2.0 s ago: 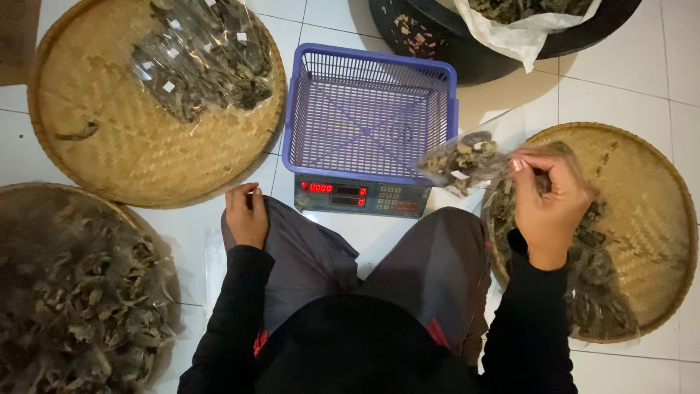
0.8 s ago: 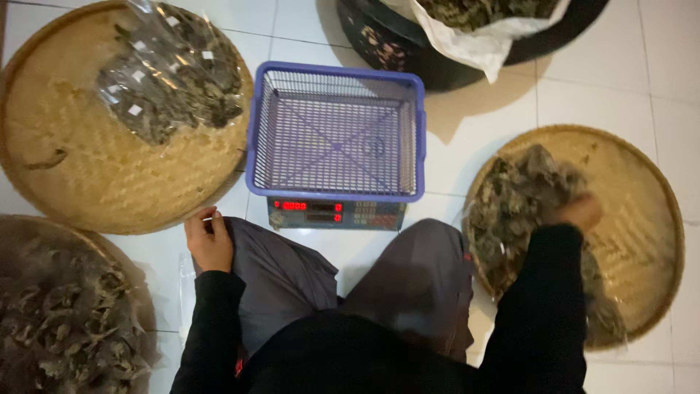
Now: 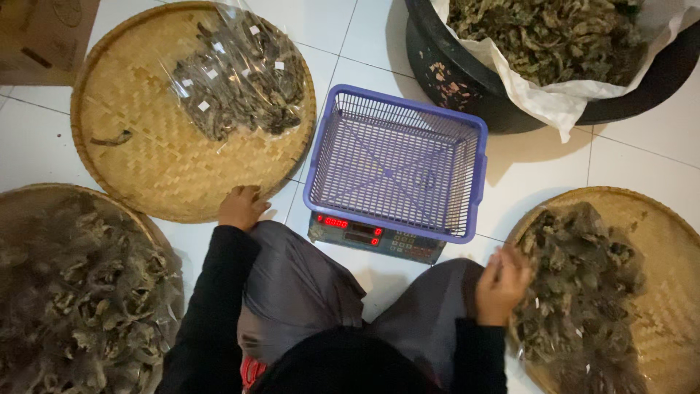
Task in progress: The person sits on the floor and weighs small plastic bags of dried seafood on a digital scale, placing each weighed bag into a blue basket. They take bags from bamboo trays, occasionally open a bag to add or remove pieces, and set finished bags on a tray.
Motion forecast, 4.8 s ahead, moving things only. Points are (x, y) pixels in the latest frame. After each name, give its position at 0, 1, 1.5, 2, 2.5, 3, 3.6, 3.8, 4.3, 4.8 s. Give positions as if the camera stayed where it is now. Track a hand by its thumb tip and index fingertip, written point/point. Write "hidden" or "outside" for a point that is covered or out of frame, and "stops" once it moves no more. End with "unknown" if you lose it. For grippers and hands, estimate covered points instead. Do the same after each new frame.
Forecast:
round woven bamboo tray: (194, 112) (188, 97) (185, 95) (195, 102) stops
clear bag of dried seafood: hidden (226, 108) (226, 108) (226, 108) (226, 108) (231, 133) (210, 169) (251, 186) (407, 188) (383, 210)
left hand: (268, 203)/(259, 189) (191, 195)/(188, 188) (264, 163)/(268, 159) (218, 199)/(225, 189) (236, 137)/(242, 124) (243, 133)/(242, 116) (200, 123)/(193, 119) (248, 111)/(246, 107) (382, 183)/(392, 179) (357, 219)/(364, 216)
right hand: (496, 257)/(498, 251) (464, 253)/(464, 250) stops

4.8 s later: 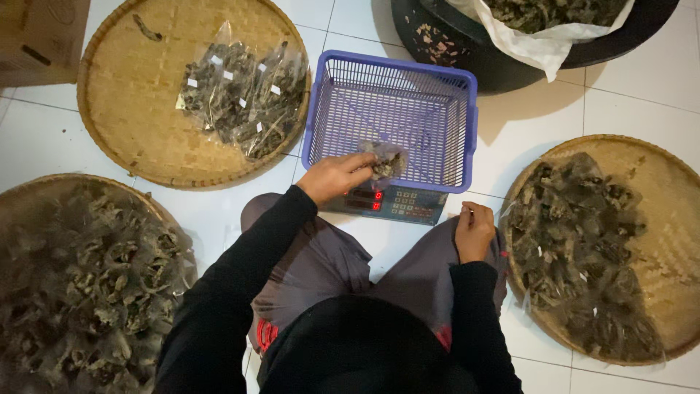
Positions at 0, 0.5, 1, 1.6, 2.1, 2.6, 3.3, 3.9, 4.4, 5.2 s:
left hand: (359, 176)/(366, 172) (339, 175)/(338, 146) (263, 161)/(240, 150) (264, 163)/(247, 153) (267, 162)/(252, 154) (266, 165)/(252, 157) (274, 181)/(264, 174) (282, 177)/(273, 173) stops
right hand: (466, 207)/(465, 202) (468, 207)/(468, 203) (476, 204)/(476, 198) (382, 178)/(394, 164) (378, 179)/(394, 165) (389, 184)/(398, 172) (592, 9)/(592, 5) (527, 23)/(521, 11) (530, 24)/(537, 18) (536, 92)/(559, 79)

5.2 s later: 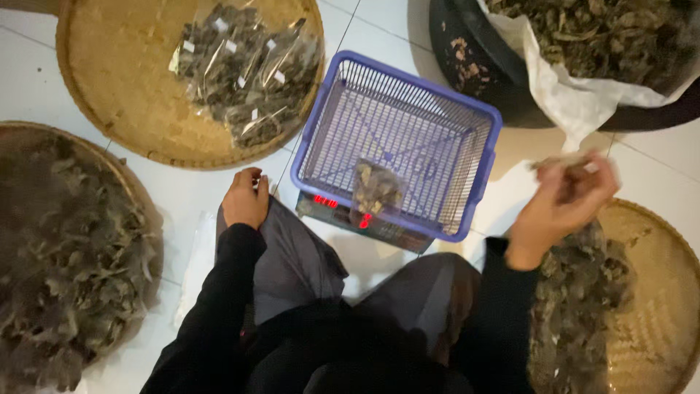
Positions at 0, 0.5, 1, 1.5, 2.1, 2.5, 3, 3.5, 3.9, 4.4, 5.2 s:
clear bag of dried seafood: (377, 189) (377, 189) (377, 189) (377, 189) (377, 189) (378, 190) (503, 222) (556, 316) (585, 365) (589, 371) (574, 391)
clear bag of dried seafood: (265, 118) (265, 118) (265, 118) (265, 118) (265, 118) (265, 118) (265, 118) (265, 118) (265, 118) (263, 119) (272, 86)
small dried seafood piece: (558, 163) (403, 232) (380, 202) hidden hidden hidden hidden hidden hidden hidden hidden
left hand: (264, 177)/(258, 173) (262, 178)/(257, 175) (261, 180)/(259, 178) (261, 179)/(257, 177) (260, 180)/(257, 177) (259, 180)/(256, 177) (255, 182)/(251, 179) (254, 181)/(251, 179) (262, 169)/(256, 158) (298, 116)/(297, 104) (239, 73)/(235, 70)
right hand: (557, 167)/(585, 162) (404, 235)/(422, 224) (391, 212)/(396, 202) (449, 244)/(455, 240) (443, 247)/(448, 242) (391, 225)/(391, 214) (575, 243)/(576, 244) unknown

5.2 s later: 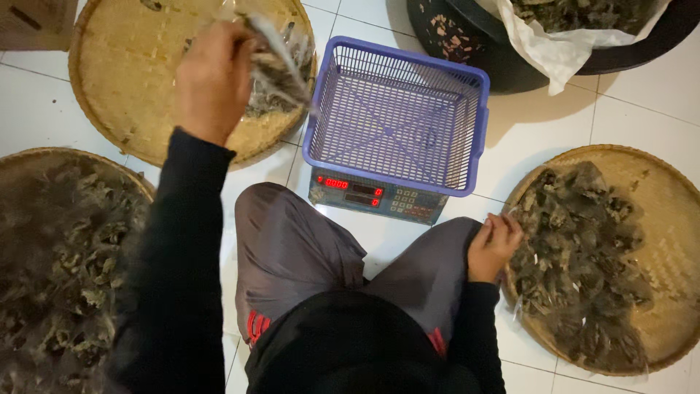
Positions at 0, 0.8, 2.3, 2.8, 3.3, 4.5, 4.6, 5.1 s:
clear bag of dried seafood: (276, 66) (395, 163) (393, 162) (628, 161) outside (624, 291) (624, 291) hidden
left hand: (248, 48)/(245, 46) (413, 200)/(415, 182) (253, 164)/(244, 155) (251, 163)/(246, 158) (248, 164)/(243, 161) (294, 52)/(304, 27) (294, 53)/(303, 30) (262, 41)/(258, 37)
right hand: (490, 222)/(492, 216) (485, 221)/(486, 216) (413, 185)/(415, 178) (687, 201)/(689, 206) outside (496, 250)/(497, 244) (498, 247)/(500, 241) (497, 244)/(499, 239)

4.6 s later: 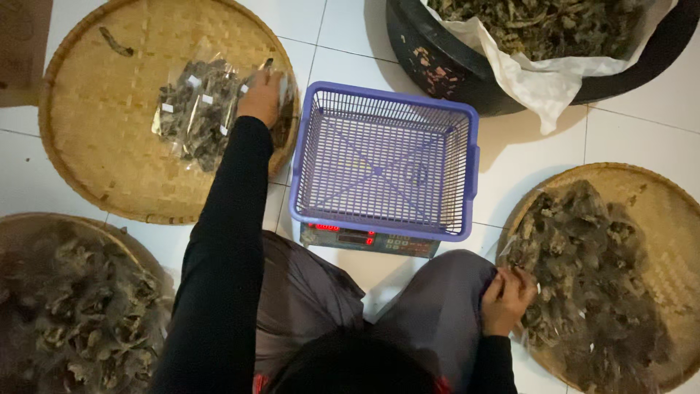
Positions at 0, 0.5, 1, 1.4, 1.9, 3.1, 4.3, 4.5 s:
clear bag of dried seafood: (266, 109) (253, 113) (346, 160) (383, 192) (381, 206) stops
left hand: (273, 93)/(280, 69) (235, 95)/(231, 92) (339, 133)/(337, 129) (386, 221)/(399, 213) (345, 241)/(338, 231) (239, 210)/(226, 203) (250, 207)/(240, 204) (249, 208)/(239, 203)
right hand: (498, 276)/(499, 270) (497, 272)/(498, 267) (497, 272)/(499, 266) (498, 272)/(501, 267) (502, 274)/(503, 269) (628, 57)/(623, 53) (502, 66)/(506, 66) (509, 44)/(511, 41)

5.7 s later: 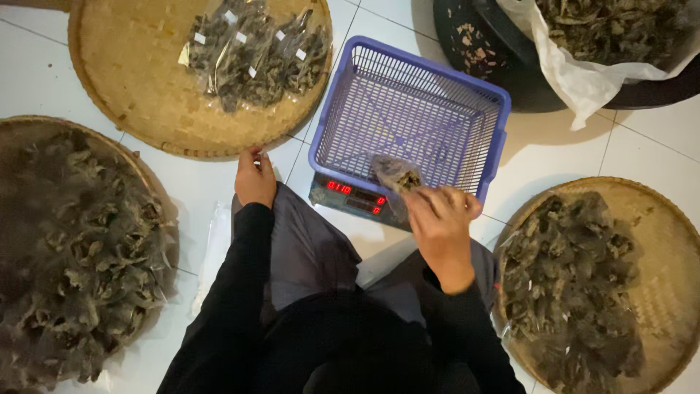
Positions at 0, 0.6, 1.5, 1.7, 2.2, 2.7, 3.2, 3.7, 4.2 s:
small dried seafood piece: (409, 185) (406, 186) (406, 186) (406, 186) (410, 184) (430, 226) (404, 219) (402, 213) (401, 210)
left hand: (265, 155)/(258, 149) (263, 156)/(257, 149) (263, 155)/(257, 148) (263, 154)/(256, 148) (265, 155)/(258, 147) (251, 157)/(246, 151) (342, 209)/(339, 189) (396, 212)/(388, 200) (397, 213)/(385, 202)
right hand: (409, 206)/(405, 192) (461, 231)/(466, 223) (417, 214)/(418, 203) (405, 206)/(408, 197) (403, 201)/(411, 195) (444, 233)/(450, 229) (419, 226)/(425, 220) (418, 216)/(421, 212) (410, 214)/(419, 212)

